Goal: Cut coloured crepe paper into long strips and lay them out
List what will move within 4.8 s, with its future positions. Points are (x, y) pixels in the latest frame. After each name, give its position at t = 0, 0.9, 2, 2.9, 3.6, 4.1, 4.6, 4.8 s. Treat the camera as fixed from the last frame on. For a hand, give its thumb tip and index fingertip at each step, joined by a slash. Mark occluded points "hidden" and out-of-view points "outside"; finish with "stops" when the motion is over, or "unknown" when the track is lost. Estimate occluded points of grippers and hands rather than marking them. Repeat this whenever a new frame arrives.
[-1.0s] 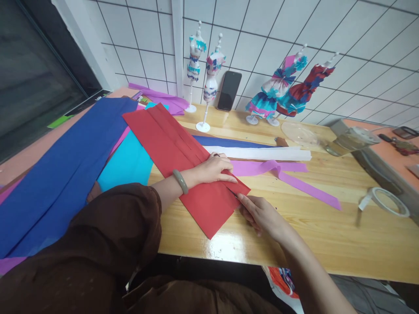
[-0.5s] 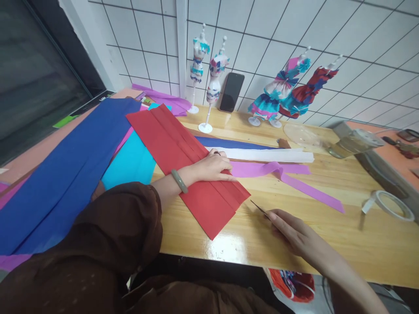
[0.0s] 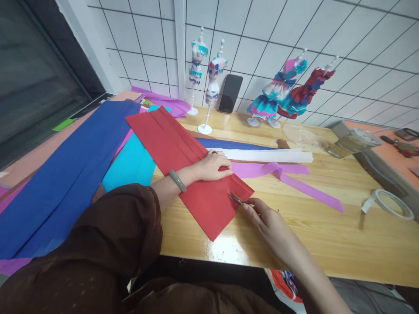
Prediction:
yellow-handled thread snips: (240, 201) (238, 195) (236, 192) (232, 188) (231, 186) (229, 186) (261, 213) (235, 237)
left hand: (233, 173)/(228, 173) (234, 172)/(229, 173) (234, 171)/(228, 171) (229, 164)/(224, 166) stops
right hand: (244, 204)/(241, 206) (238, 195)/(252, 213) (238, 193)/(249, 208) (234, 189)/(246, 201) (232, 187)/(241, 198) (230, 186)/(240, 199) (251, 217)/(249, 216) (233, 239)/(229, 224)

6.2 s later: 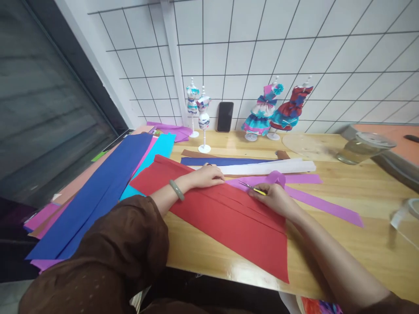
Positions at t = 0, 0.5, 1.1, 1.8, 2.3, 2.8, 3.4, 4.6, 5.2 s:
red crepe paper sheet: (213, 208) (214, 206) (209, 202) stops
yellow-handled thread snips: (255, 189) (254, 189) (257, 189) (266, 213) (260, 209) (252, 205) (250, 203) (251, 204) (244, 201)
left hand: (224, 181)/(223, 184) (196, 172)/(196, 174) (241, 190)/(241, 188) (241, 188)/(237, 190) (241, 189)/(238, 190) (241, 188)/(239, 189) (241, 188)/(239, 189) (241, 195)/(240, 189) (241, 194)/(239, 189)
right hand: (250, 192)/(250, 195) (249, 193)/(248, 194) (252, 191)/(250, 191) (269, 214)/(274, 223) (261, 209)/(270, 219) (253, 204)/(261, 215) (252, 202)/(257, 216) (251, 204)/(259, 218) (245, 201)/(255, 215)

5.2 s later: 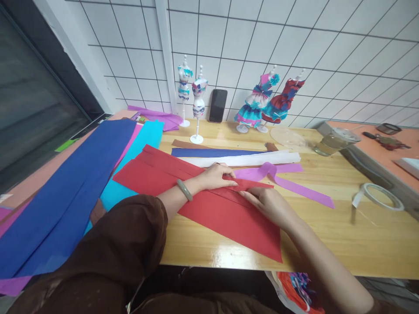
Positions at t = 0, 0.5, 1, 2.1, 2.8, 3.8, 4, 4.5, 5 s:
yellow-handled thread snips: (241, 192) (238, 191) (238, 191) (234, 190) (232, 189) (228, 187) (227, 187) (223, 186) (228, 190)
left hand: (237, 185)/(234, 181) (237, 185)/(235, 181) (222, 178)/(214, 178) stops
right hand: (242, 192)/(251, 205) (240, 191)/(251, 205) (241, 191)/(246, 203) (238, 189)/(246, 203) (234, 188)/(237, 200) (231, 188)/(235, 198) (228, 187)/(234, 197) (224, 186)/(230, 196) (231, 192)/(235, 199)

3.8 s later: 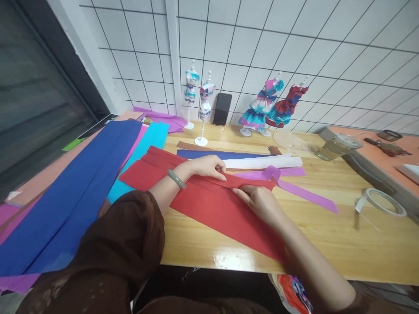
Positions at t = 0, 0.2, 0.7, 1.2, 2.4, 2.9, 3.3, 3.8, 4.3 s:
red crepe paper sheet: (206, 195) (206, 195) (205, 195) (206, 195) (232, 208) (231, 206) (231, 203) stops
yellow-handled thread snips: (233, 189) (232, 189) (228, 188) (233, 192) (303, 244) (263, 205) (256, 191) (253, 190) (246, 188)
left hand: (225, 181)/(220, 177) (225, 181)/(220, 177) (225, 181)/(220, 177) (225, 181)/(220, 177) (222, 185)/(217, 183) (234, 186)/(226, 184) (234, 178)/(228, 180) stops
right hand: (236, 190)/(240, 200) (234, 189)/(239, 199) (229, 188)/(235, 198) (237, 194)/(240, 201) (307, 251)/(295, 239) (269, 210)/(263, 210) (262, 195)/(260, 197) (259, 191)/(261, 196) (252, 191)/(251, 194)

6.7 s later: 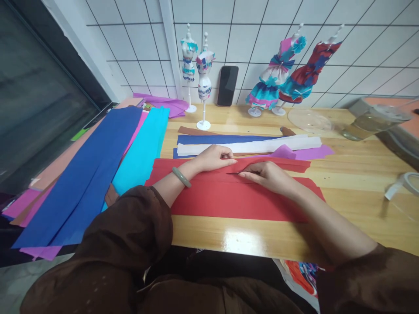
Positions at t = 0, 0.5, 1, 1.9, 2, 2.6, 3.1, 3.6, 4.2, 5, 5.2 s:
yellow-handled thread snips: (238, 174) (238, 173) (233, 173) (228, 172) (228, 172) (224, 173) (222, 171) (215, 173) (214, 172) (210, 172) (209, 171)
left hand: (237, 162)/(232, 164) (231, 166)/(226, 165) (223, 165)/(220, 163) (224, 165)/(219, 164) (224, 165)/(220, 164) (214, 166)/(211, 163) (213, 166)/(211, 163) (213, 166)/(211, 164) (210, 168)/(209, 165) (190, 164)/(192, 165) (189, 163)/(190, 164)
right hand: (242, 176)/(242, 179) (242, 175)/(245, 181) (236, 174)/(236, 177) (231, 173)/(239, 181) (232, 173)/(239, 180) (227, 174)/(229, 178) (224, 173)/(227, 178) (218, 174)/(221, 179) (217, 173)/(221, 178) (213, 173)/(217, 178) (212, 172)/(216, 177)

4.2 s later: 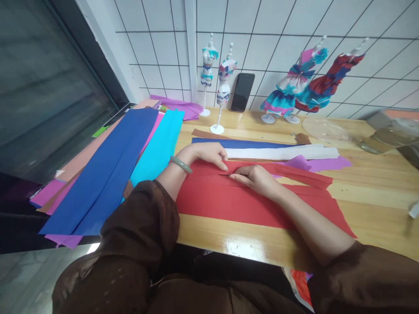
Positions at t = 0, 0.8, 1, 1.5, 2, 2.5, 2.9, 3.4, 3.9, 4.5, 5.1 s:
red crepe paper sheet: (245, 191) (242, 191) (242, 190) (240, 190) (239, 191) (238, 190) (238, 190) (237, 190) (237, 190) (235, 189) (234, 189)
yellow-handled thread snips: (228, 175) (225, 175) (224, 174) (221, 175) (217, 175) (214, 173) (210, 173) (207, 172) (206, 172) (202, 171) (193, 169)
left hand: (226, 171)/(223, 168) (206, 166)/(207, 167) (205, 165)/(204, 166) (204, 165)/(205, 166) (204, 165)/(205, 165) (203, 164)/(205, 165) (203, 164)/(205, 165) (202, 165)/(204, 163) (188, 163)/(191, 163) stops
right hand: (232, 177)/(235, 182) (229, 177)/(231, 181) (228, 176)/(231, 181) (224, 176)/(228, 180) (219, 176)/(223, 181) (217, 175)/(222, 180) (213, 175)/(218, 180) (210, 174)/(217, 179) (208, 173)/(216, 179) (203, 172)/(210, 176) (195, 171)/(204, 177)

